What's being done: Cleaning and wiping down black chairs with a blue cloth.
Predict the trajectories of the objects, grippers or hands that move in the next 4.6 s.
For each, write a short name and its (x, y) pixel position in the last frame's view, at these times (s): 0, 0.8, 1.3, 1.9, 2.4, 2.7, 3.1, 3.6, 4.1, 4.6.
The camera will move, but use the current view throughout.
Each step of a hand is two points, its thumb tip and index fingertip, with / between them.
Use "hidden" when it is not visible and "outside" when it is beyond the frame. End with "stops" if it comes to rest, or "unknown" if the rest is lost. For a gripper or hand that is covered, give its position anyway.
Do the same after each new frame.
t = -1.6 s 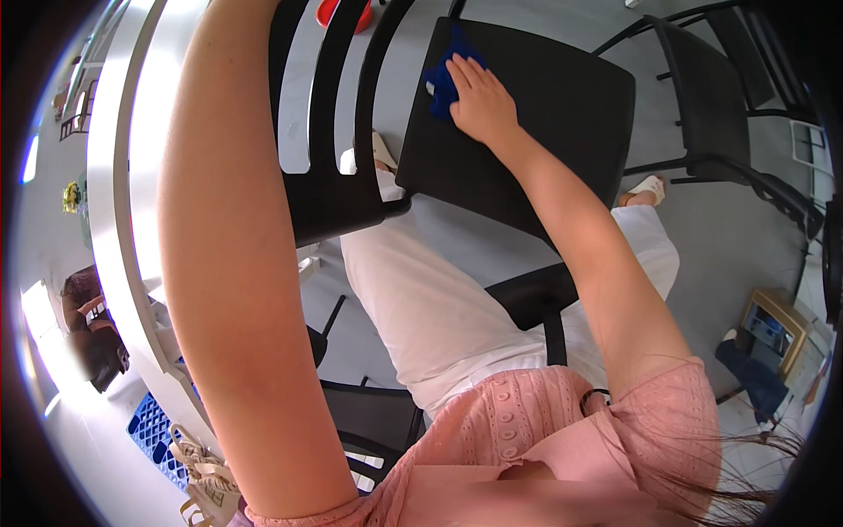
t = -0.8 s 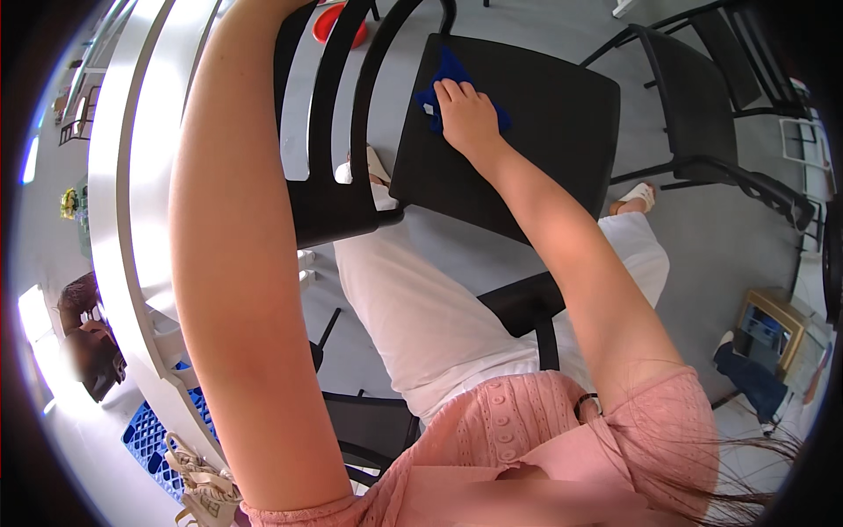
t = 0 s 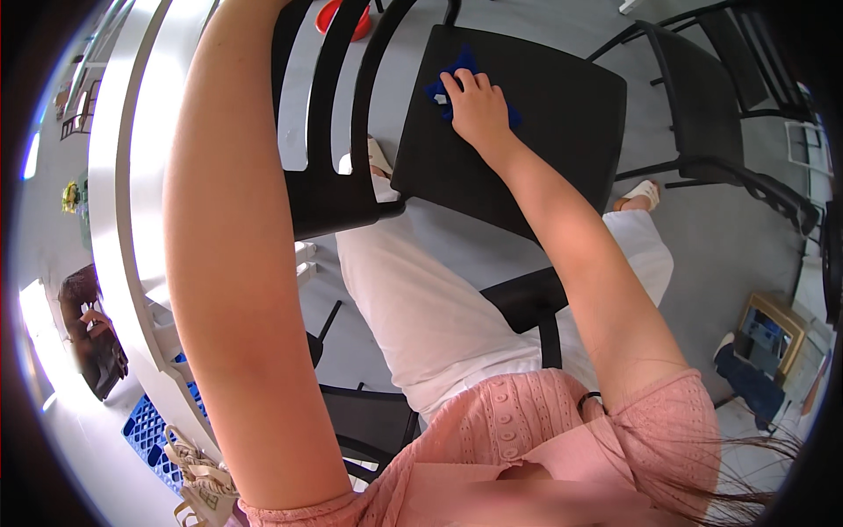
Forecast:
blue cloth: (464, 83) (467, 85) (469, 88) (446, 81) (532, 185) (593, 85) (456, 49) (470, 194) (602, 70) (599, 145)
black slatted chair: (435, 136) (438, 136) (438, 138) (429, 135) (438, 130) (443, 126) (441, 130) (440, 127) (455, 121) (464, 116)
right hand: (461, 100)/(448, 78) (465, 105)/(451, 80) (465, 107)/(450, 83) (444, 99)/(433, 72) (540, 206)/(518, 179) (563, 77)/(579, 58) (439, 61)/(436, 35) (474, 226)/(446, 210) (596, 82)/(602, 62) (588, 152)/(613, 139)

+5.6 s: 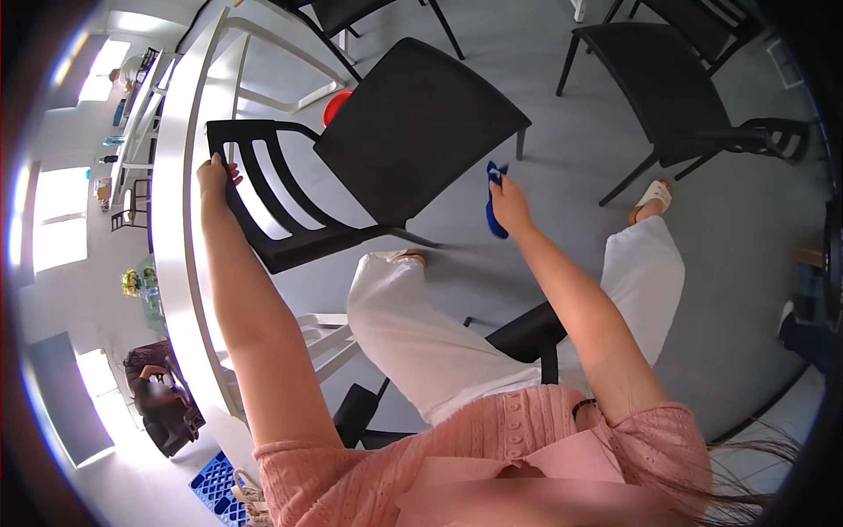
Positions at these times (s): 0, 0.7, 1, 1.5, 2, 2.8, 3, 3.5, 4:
blue cloth: (495, 204) (477, 104) (602, 193) (622, 154) (526, 254) (556, 173) (591, 171) (653, 210) (655, 221)
black slatted chair: (371, 158) (385, 88) (407, 66) (395, 99) stops
black slatted chair: (681, 116) (681, 116) (681, 116) (672, 112) (585, 142) (613, 125) (606, 134) (584, 141) (585, 141)
left hand: (215, 153)/(225, 162) (234, 123)/(247, 124) (248, 97)/(265, 91) (447, 271)/(454, 274) (448, 274)/(454, 275) (546, 73)/(515, 93) (528, 62)/(504, 84) (531, 61)/(516, 85) (539, 58)/(515, 73)
right hand: (489, 179)/(491, 175) (480, 78)/(475, 84) (613, 165)/(609, 165) (633, 125)/(631, 121) (510, 230)/(511, 219) (578, 177)/(588, 148) (559, 185)/(546, 162) (656, 227)/(664, 209) (686, 226)/(686, 205)

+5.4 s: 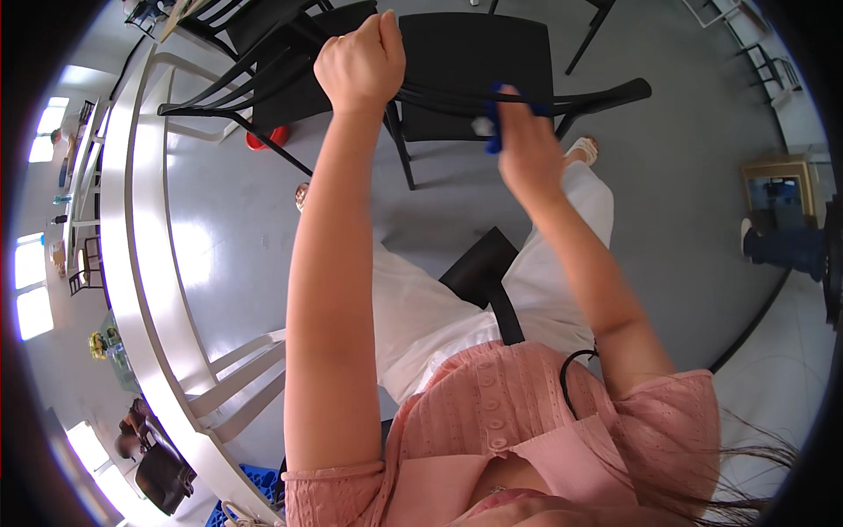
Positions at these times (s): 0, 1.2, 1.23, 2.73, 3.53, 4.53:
blue cloth: (501, 119) (517, 119) (525, 122) (479, 132) (555, 116) (552, 127)
left hand: (388, 18)/(383, 50) (385, 33)/(379, 47) (384, 39)/(378, 49) (387, 56)/(390, 61) (391, 48)/(379, 51) (388, 44)/(378, 46)
right hand: (512, 129)/(505, 97) (526, 139)/(511, 104) (530, 145)/(515, 109) (488, 142)/(487, 106) (557, 139)/(553, 104) (553, 147)/(554, 103)

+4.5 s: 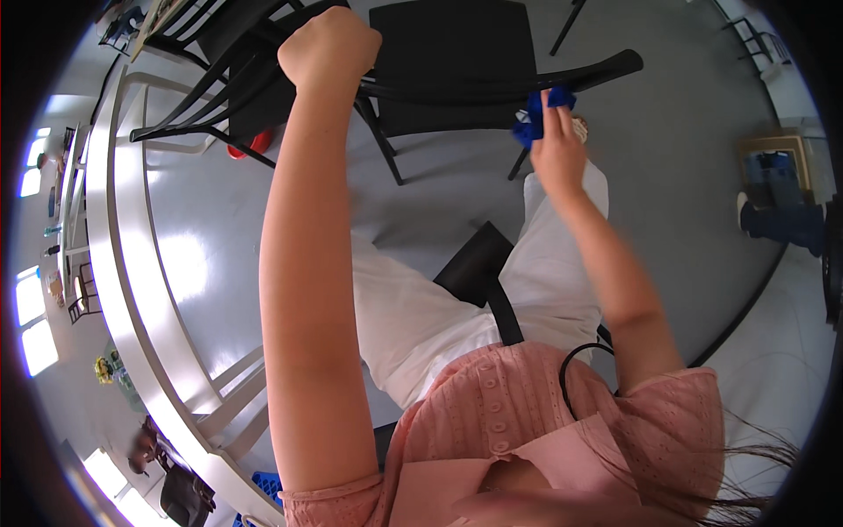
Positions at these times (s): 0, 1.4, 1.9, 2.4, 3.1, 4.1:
blue cloth: (541, 116) (480, 113) (443, 114) (517, 110) (528, 106) (504, 110)
left hand: (358, 40)/(349, 43) (358, 35)/(350, 40) (354, 36)/(349, 37) (365, 27)/(355, 30) (350, 27)/(347, 36) (349, 26)/(344, 35)
right hand: (544, 136)/(543, 90) (487, 130)/(479, 82) (463, 121)/(441, 88) (514, 124)/(515, 77) (536, 120)/(531, 76) (507, 114)/(495, 77)

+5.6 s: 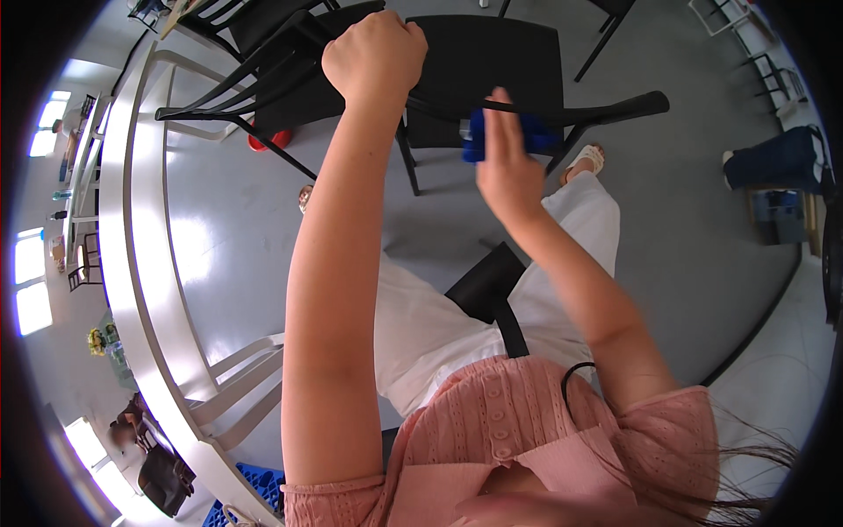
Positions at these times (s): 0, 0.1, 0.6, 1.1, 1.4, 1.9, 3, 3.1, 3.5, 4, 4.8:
blue cloth: (501, 136) (445, 127) (529, 137) (487, 134) (414, 120) (574, 134) (573, 135) (558, 137) (413, 115) (549, 181) (540, 150)
black slatted chair: (479, 95) (480, 98) (486, 97) (480, 93) (492, 101) (486, 101) (482, 103) (483, 102) (492, 99) (498, 104) (493, 107)
left hand: (404, 33)/(393, 42) (398, 32)/(389, 44) (402, 27)/(388, 38) (399, 21)/(381, 27) (403, 24)/(382, 29) (403, 12)/(388, 26) (406, 19)/(388, 34) (409, 26)/(392, 36) (393, 43)/(385, 45) (389, 36)/(375, 39) (401, 25)/(384, 36)
right hand: (494, 145)/(490, 103) (448, 137)/(436, 99) (533, 146)/(524, 106) (484, 145)/(478, 104) (419, 126)/(410, 93) (579, 145)/(583, 105) (572, 136)/(577, 96) (545, 136)/(554, 93) (407, 121)/(399, 88) (547, 178)/(550, 150) (530, 151)/(537, 130)

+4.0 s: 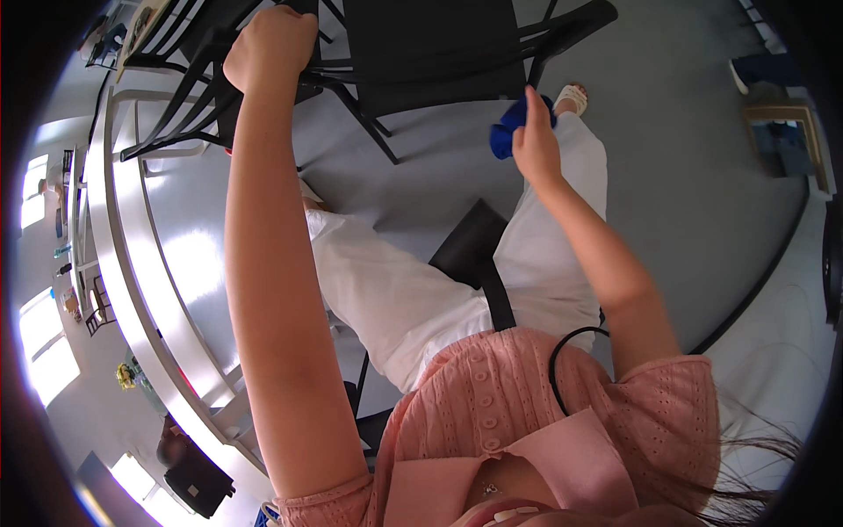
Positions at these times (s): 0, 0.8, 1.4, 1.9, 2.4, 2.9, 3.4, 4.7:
blue cloth: (516, 128) (505, 96) (469, 68) (494, 52) (433, 71) (377, 81) (454, 79) (435, 24)
black slatted chair: (437, 58) (424, 63) (424, 74) (427, 76) (428, 83) (429, 75) (418, 72) (406, 46)
left hand: (301, 23)/(292, 30) (301, 10)/(291, 26) (289, 25)/(272, 40) (285, 23)/(274, 37) (295, 31)/(280, 46) (291, 34)/(274, 50) (298, 14)/(288, 35) (279, 13)/(280, 28)
right hand: (514, 124)/(510, 94) (496, 100)/(498, 77) (446, 86)/(452, 56) (475, 62)/(501, 42) (422, 88)/(422, 63) (358, 109)/(348, 88) (454, 104)/(433, 93) (403, 44)/(403, 21)

